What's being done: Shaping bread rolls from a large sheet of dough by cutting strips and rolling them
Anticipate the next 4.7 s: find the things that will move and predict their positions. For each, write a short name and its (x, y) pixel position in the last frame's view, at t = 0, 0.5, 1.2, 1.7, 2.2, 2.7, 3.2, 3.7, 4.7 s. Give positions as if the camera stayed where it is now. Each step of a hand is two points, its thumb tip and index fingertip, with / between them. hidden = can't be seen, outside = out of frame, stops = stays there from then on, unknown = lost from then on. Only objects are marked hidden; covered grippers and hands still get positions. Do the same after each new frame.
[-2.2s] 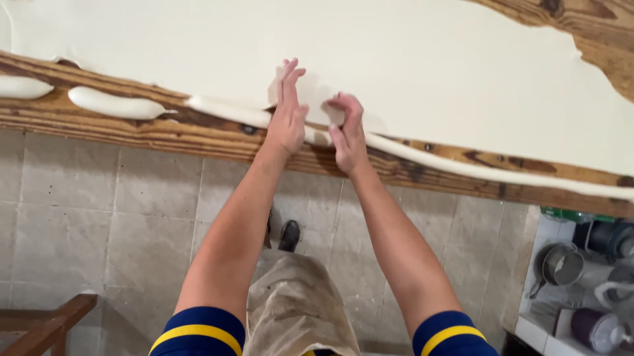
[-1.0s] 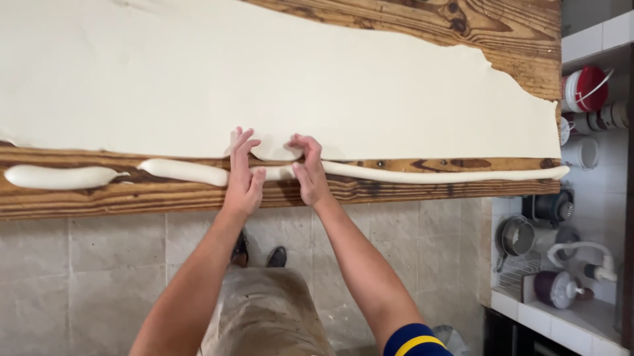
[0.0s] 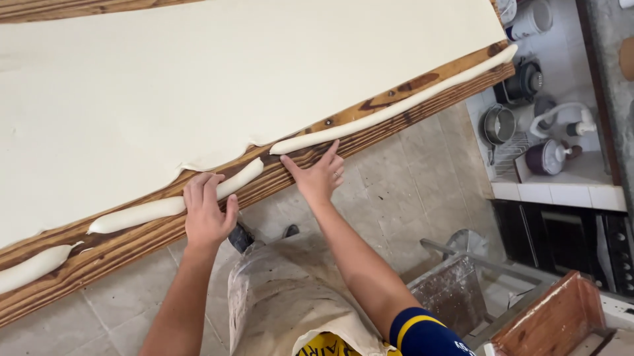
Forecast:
long dough rope: (396, 109) (396, 109) (396, 109) (396, 113) (399, 104) (404, 106) (405, 105) (411, 101) (402, 100)
curved dough roll: (234, 183) (230, 188) (217, 191) stops
left hand: (234, 196)/(223, 178) (236, 195)/(220, 175) (379, 104)/(370, 76) (373, 107)/(363, 90) (378, 94)/(368, 84) (385, 123)/(366, 95) (383, 108)/(363, 89) (384, 104)/(364, 80) (380, 95)/(357, 75)
right hand: (281, 160)/(339, 141) (359, 102)/(354, 88) (418, 98)/(414, 84) (406, 87)/(388, 77) (401, 85)/(387, 69) (398, 114)/(385, 94) (397, 99)/(386, 78) (396, 104)/(385, 77) (390, 96)/(384, 75)

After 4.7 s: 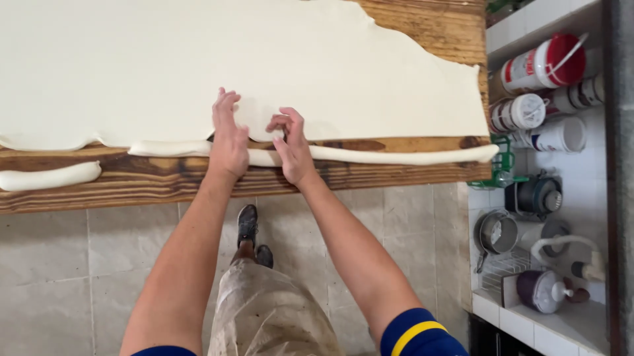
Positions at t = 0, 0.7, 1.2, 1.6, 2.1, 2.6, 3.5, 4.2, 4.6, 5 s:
long dough rope: (317, 153) (320, 154) (362, 149) (369, 150) (423, 147) (435, 149) (423, 158) (421, 156) (420, 164) (428, 158)
left hand: (245, 130)/(240, 100) (248, 147)/(241, 120) (273, 180)/(269, 147) (271, 175)/(263, 144) (286, 174)/(282, 152) (410, 137)/(413, 112) (425, 151)/(417, 127) (436, 149)/(423, 113) (431, 138)/(416, 115) (434, 151)/(421, 117)
right hand: (277, 139)/(280, 112) (284, 158)/(286, 136) (288, 158)/(285, 148) (280, 156)/(282, 147) (309, 167)/(310, 149) (457, 139)/(450, 129) (458, 149)/(446, 132) (449, 147)/(446, 124) (455, 136)/(441, 119) (453, 146)/(447, 122)

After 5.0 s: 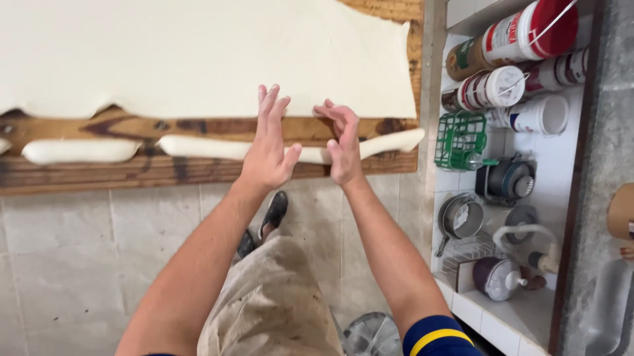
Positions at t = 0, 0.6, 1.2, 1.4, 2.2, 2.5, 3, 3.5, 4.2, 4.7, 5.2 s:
short dough roll: hidden hidden hidden hidden hidden hidden hidden (392, 144) (399, 126) (398, 139) (398, 167)
left hand: (303, 147)/(290, 99) (296, 151)/(289, 115) (297, 120)/(290, 82) (297, 157)/(287, 115) (297, 134)/(287, 106) (280, 133)/(267, 102) (282, 149)/(274, 121) (367, 169)/(373, 146) (417, 132)/(409, 89) (402, 134)/(397, 98) (377, 174)/(377, 157)
right hand: (330, 141)/(331, 108) (341, 140)/(337, 113) (341, 121)/(339, 91) (341, 145)/(341, 117) (330, 139)/(332, 116) (325, 122)/(327, 101) (333, 127)/(329, 109) (387, 156)/(388, 133) (401, 121)/(416, 88) (403, 127)/(426, 97) (438, 163)/(426, 143)

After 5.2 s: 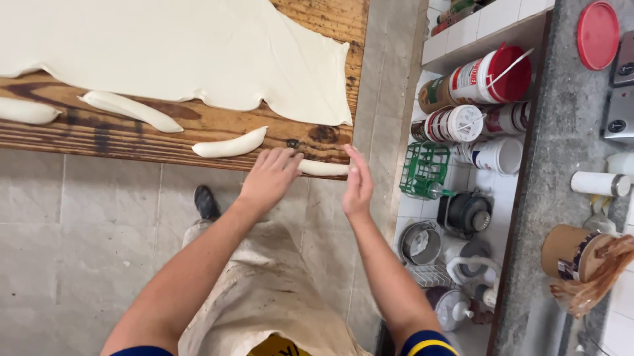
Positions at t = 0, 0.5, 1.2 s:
short dough roll: (319, 168) (305, 155) (298, 149)
left hand: (302, 173)/(303, 157) (318, 175)/(322, 149) (321, 170)/(324, 137)
right hand: (353, 169)/(345, 149) (344, 121)/(330, 104) (335, 121)/(337, 101)

